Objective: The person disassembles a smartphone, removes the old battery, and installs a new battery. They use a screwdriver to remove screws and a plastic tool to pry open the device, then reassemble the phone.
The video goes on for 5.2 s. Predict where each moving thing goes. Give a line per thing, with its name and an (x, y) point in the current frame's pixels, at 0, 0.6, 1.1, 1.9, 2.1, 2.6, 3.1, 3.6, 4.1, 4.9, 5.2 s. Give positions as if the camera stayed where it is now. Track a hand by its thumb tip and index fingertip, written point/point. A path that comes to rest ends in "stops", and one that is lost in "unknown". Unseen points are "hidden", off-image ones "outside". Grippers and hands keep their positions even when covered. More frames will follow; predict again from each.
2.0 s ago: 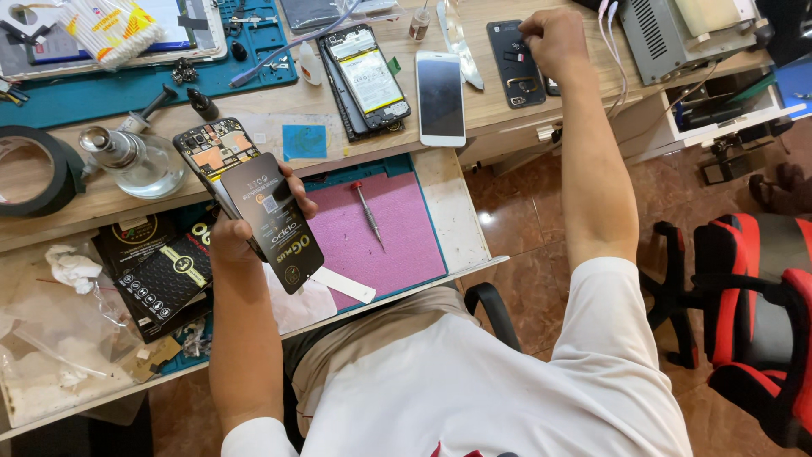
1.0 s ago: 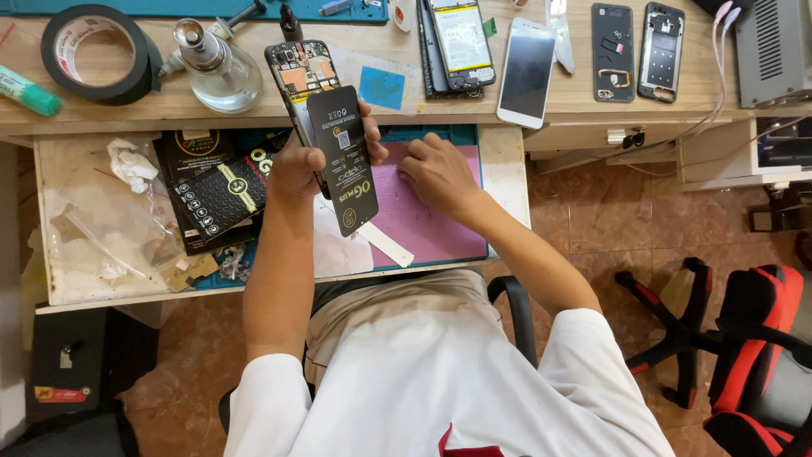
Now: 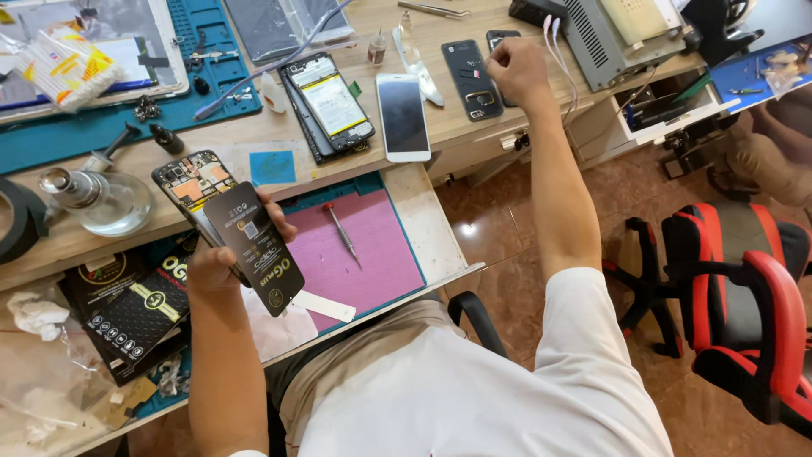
opened smartphone with black OG Plus panel: (232, 228) (233, 226) (233, 228) (229, 232) (228, 236) (224, 236) (213, 244) (209, 237) (208, 234) (194, 235) (194, 234)
left hand: (228, 253)/(267, 196) (228, 252)/(267, 196) (231, 252)/(267, 195) (226, 257)/(260, 199) (225, 259)/(263, 202) (210, 268)/(260, 201) (209, 276)/(254, 206) (200, 269)/(248, 206) (200, 260)/(244, 197) (188, 261)/(233, 197) (188, 262)/(232, 197)
right hand: (491, 62)/(493, 68) (498, 63)/(484, 62) (492, 58)/(476, 47) (484, 55)/(473, 52) (440, 83)/(430, 73) (320, 226)/(303, 228) (323, 216)/(305, 214) (333, 205)/(320, 201) (343, 204)/(327, 198) (325, 315)/(306, 258) (338, 246)/(325, 236)

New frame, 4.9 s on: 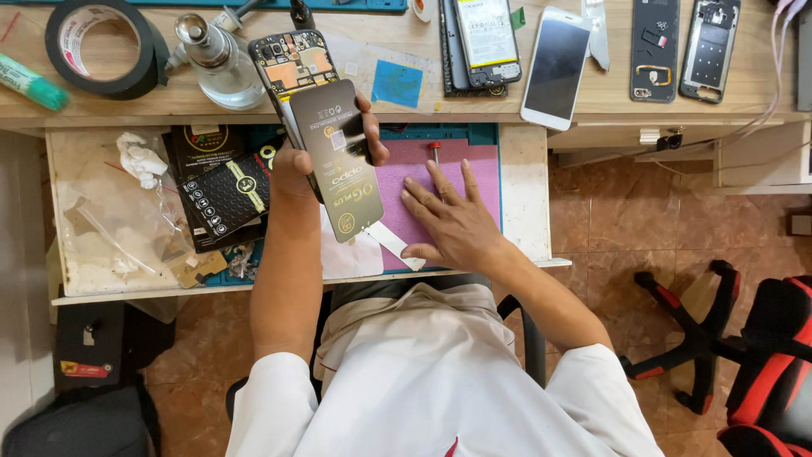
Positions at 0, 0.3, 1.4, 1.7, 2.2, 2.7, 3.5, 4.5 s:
opened smartphone with black OG Plus panel: (318, 133) (318, 133) (319, 132) (322, 130) (339, 138) (361, 144) (378, 147) (331, 150)
left hand: (308, 160)/(365, 104) (308, 161)/(364, 103) (310, 160)/(363, 102) (314, 165)/(369, 104) (326, 171)/(384, 110) (358, 175)/(400, 115) (392, 189)/(414, 121) (309, 192)/(374, 115)
right hand: (403, 255)/(402, 191) (439, 190)/(429, 176) (399, 183)/(417, 181) (381, 215)/(391, 215) (429, 160)/(452, 180) (425, 169)/(442, 185) (433, 166)/(450, 184) (424, 163)/(441, 180)

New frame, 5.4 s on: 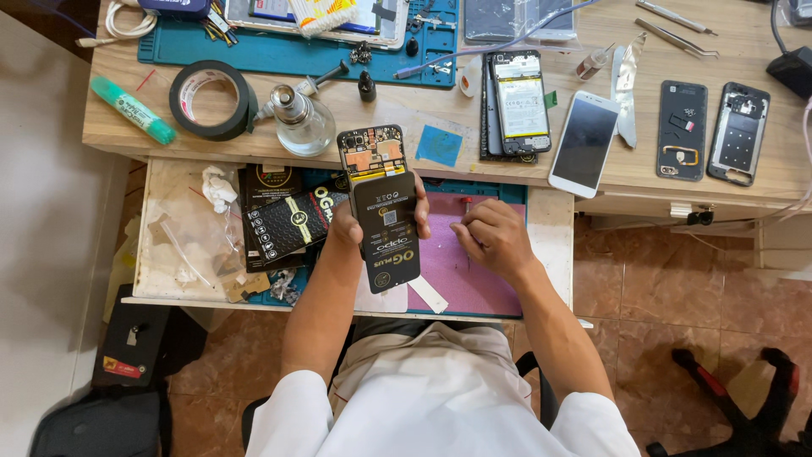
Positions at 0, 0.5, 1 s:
opened smartphone with black OG Plus panel: (381, 207) (406, 187) (430, 199)
left hand: (356, 244)/(423, 193) (430, 222)/(436, 167) (452, 237)/(449, 176)
right hand: (454, 221)/(466, 237) (458, 222)/(459, 234) (456, 261)/(473, 168)

